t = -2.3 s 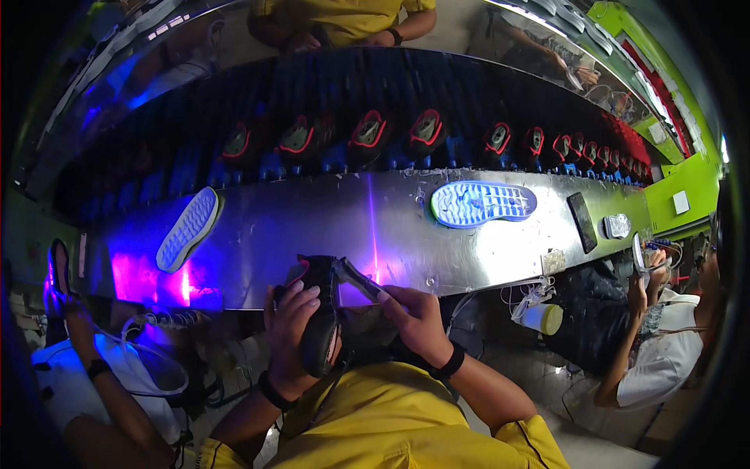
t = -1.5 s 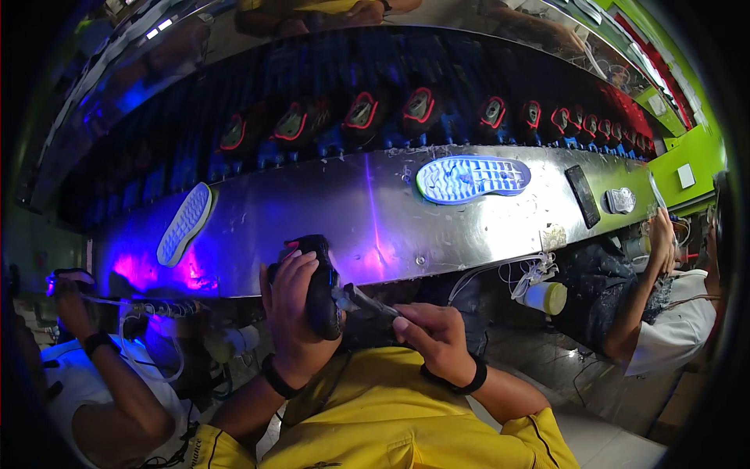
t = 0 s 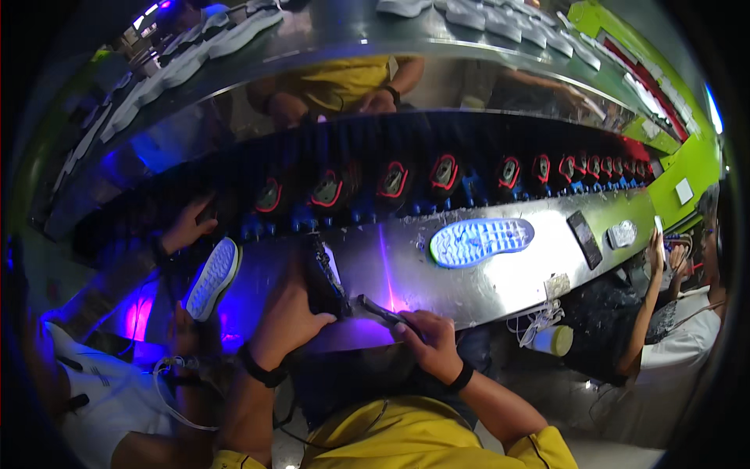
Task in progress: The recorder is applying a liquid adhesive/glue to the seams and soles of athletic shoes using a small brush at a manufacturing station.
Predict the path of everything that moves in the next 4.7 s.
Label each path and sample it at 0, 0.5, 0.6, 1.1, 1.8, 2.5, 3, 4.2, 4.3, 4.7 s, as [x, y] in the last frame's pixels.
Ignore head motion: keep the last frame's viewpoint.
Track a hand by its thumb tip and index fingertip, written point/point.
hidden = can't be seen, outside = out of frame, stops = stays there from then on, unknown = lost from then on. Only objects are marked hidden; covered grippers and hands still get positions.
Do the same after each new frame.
small dark-handled glue brush: [384, 313] [407, 293] [412, 302] [414, 344] [423, 349] [432, 339] [443, 322] [443, 304] [448, 304] [474, 286]
black shoe upper with red trim: [325, 279] [363, 337] [364, 339] [358, 336] [354, 321] [361, 309] [377, 311] [388, 318] [390, 316] [458, 298]
left hand: [333, 315]/[307, 248] [371, 376]/[345, 295] [372, 378]/[347, 298] [371, 367]/[344, 287] [356, 328]/[337, 269] [356, 304]/[346, 261] [345, 283]/[355, 277] [346, 313]/[394, 338] [349, 314]/[395, 339] [397, 278]/[426, 286]
right hand: [399, 324]/[400, 311] [433, 310]/[429, 302] [437, 319]/[434, 309] [441, 354]/[439, 338] [454, 358]/[450, 341] [464, 349]/[459, 331] [486, 334]/[481, 313] [476, 311]/[470, 294] [477, 312]/[473, 296] [500, 305]/[498, 294]

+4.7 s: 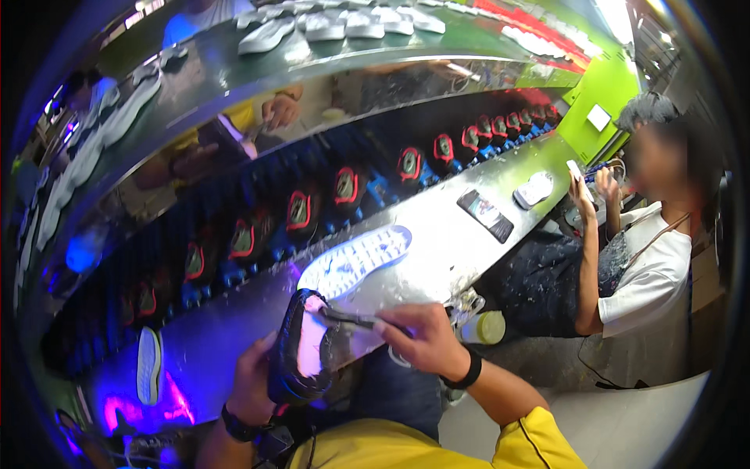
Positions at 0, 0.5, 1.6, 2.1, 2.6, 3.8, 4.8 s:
small dark-handled glue brush: [347, 318] [457, 268] [435, 303] [320, 355] [270, 376] [298, 415] [246, 374]
black shoe upper with red trim: [301, 347] [389, 158] [352, 186] stops
black shoe upper with red trim: [346, 186] hidden [292, 221] [206, 359] [242, 419] [246, 405] [214, 364]
left hand: [269, 331]/[305, 328] [392, 150]/[373, 139] [305, 198]/[300, 193] [228, 377]/[194, 341] [254, 423]/[224, 412] [260, 409]/[225, 388] [233, 386]/[197, 347]
right hand: [380, 329]/[379, 316] [469, 283]/[463, 283] [452, 321]/[449, 315] [340, 371]/[341, 360] [284, 384]/[288, 377] [316, 427]/[312, 417] [263, 382]/[258, 370]

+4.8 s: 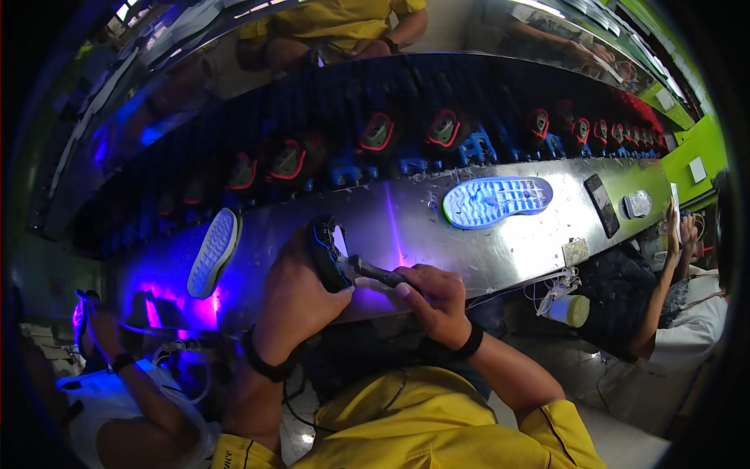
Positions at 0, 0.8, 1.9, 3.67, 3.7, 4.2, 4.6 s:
small dark-handled glue brush: [377, 273] [401, 271] [438, 321] [487, 257] [487, 250] [580, 244] [565, 257]
black shoe upper with red trim: [328, 254] [336, 285] [350, 284] [395, 291] [405, 292] [518, 139] [498, 126]
left hand: [348, 285]/[322, 227] [345, 307]/[305, 237] [352, 293]/[324, 230] [399, 309]/[426, 305] [417, 319]/[430, 301] [532, 139]/[521, 109] [510, 118]/[503, 96]
right hand: [399, 288]/[394, 272] [424, 290]/[421, 279] [471, 331]/[465, 313] [508, 276]/[503, 263] [509, 272]/[504, 260] [588, 261]/[577, 258] [575, 276]/[566, 271]

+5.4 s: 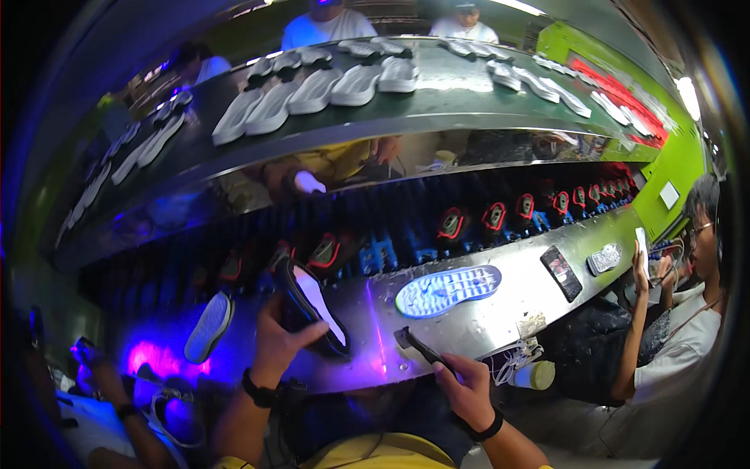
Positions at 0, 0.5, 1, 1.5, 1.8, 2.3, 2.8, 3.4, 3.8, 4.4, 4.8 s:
small dark-handled glue brush: [423, 348] [345, 364] [332, 389] [340, 403] [353, 404] [346, 375] [323, 354] [334, 356] [336, 373] [345, 378] [354, 386]
black shoe upper with red trim: [312, 305] [308, 397] [307, 401] [306, 395] [310, 385] [323, 368] [303, 343] [297, 340] [318, 371] [321, 375] [316, 363]
left hand: [320, 324]/[305, 292] [310, 403]/[289, 379] [308, 407]/[289, 389] [315, 405]/[291, 378] [321, 393]/[293, 363] [312, 379]/[296, 340] [298, 362]/[276, 321] [287, 361]/[262, 311] [293, 376]/[280, 330] [299, 382]/[291, 334] [287, 355]/[281, 321]
right hand: [433, 367]/[434, 360] [361, 376]/[364, 373] [349, 398]/[349, 401] [359, 415]/[356, 408] [368, 417]/[365, 406] [373, 387]/[371, 373] [338, 366]/[336, 353] [348, 369]/[348, 362] [352, 382]/[353, 375] [369, 389]/[368, 376] [382, 395]/[377, 382]

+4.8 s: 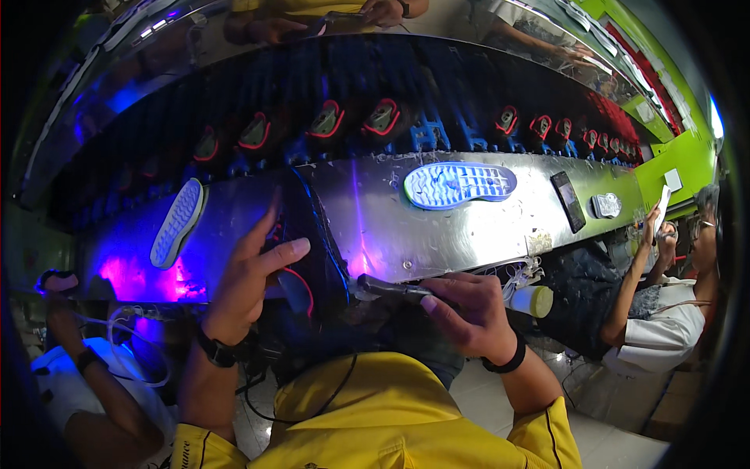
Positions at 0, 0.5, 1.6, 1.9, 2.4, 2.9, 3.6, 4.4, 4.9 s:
small dark-handled glue brush: [391, 288] [405, 259] [423, 250] [429, 231] [524, 223] [515, 237] [434, 252] [314, 273] [320, 314]
black shoe upper with red trim: [308, 252] [322, 257] [320, 270] [351, 269] [447, 128] [429, 117] stops
black shoe upper with red trim: [382, 117] [382, 117] [382, 117] [382, 117] [409, 116] [420, 116] [288, 179] [257, 323] [258, 323]
left hand: [304, 245]/[289, 198] [295, 225]/[318, 240] [307, 263]/[355, 282] [323, 237]/[371, 251] [465, 125]/[461, 96] [422, 104]/[416, 89] [285, 196]/[276, 163] [288, 326]/[268, 305] [283, 323]/[263, 298]
right hand: [428, 303]/[421, 285] [453, 272]/[448, 250] [454, 258]/[447, 242] [456, 251]/[454, 244] [529, 245]/[523, 239] [519, 257]/[514, 250] [448, 277]/[447, 268] [333, 286]/[334, 282] [343, 327]/[340, 326]

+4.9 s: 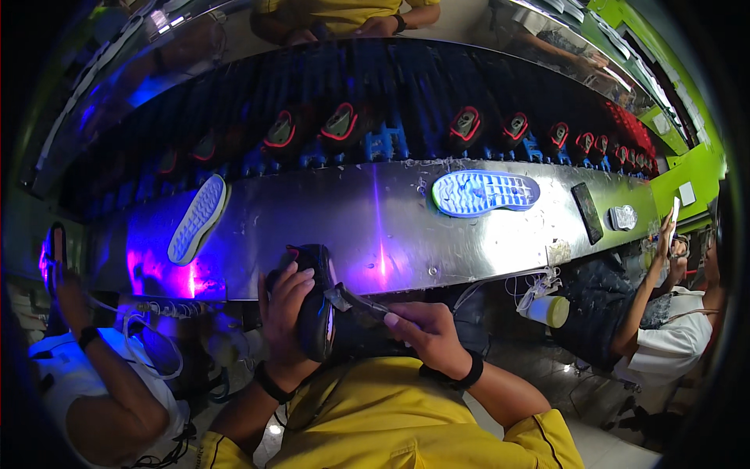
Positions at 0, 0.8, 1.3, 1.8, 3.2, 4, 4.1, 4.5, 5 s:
small dark-handled glue brush: [363, 305] [395, 293] [361, 249] [347, 250] [380, 287] [402, 270] [401, 265] [397, 245] [406, 264]
black shoe upper with red trim: [313, 301] [336, 273] [311, 239] [294, 217] [313, 272] [321, 262] [322, 266] [320, 269] [325, 274]
left hand: [326, 312]/[311, 283] [339, 283]/[329, 235] [319, 260]/[307, 208] [309, 256]/[293, 190] [316, 288]/[296, 221] [294, 237]/[313, 234] [292, 242]/[317, 243] [302, 262]/[341, 272] [316, 276]/[348, 300]
right hand: [386, 318]/[382, 318] [423, 315]/[422, 297] [386, 266]/[382, 249] [367, 266]/[365, 252] [411, 303]/[408, 289] [448, 286]/[446, 261] [450, 278]/[448, 254] [446, 257]/[439, 233] [439, 273]/[434, 256]

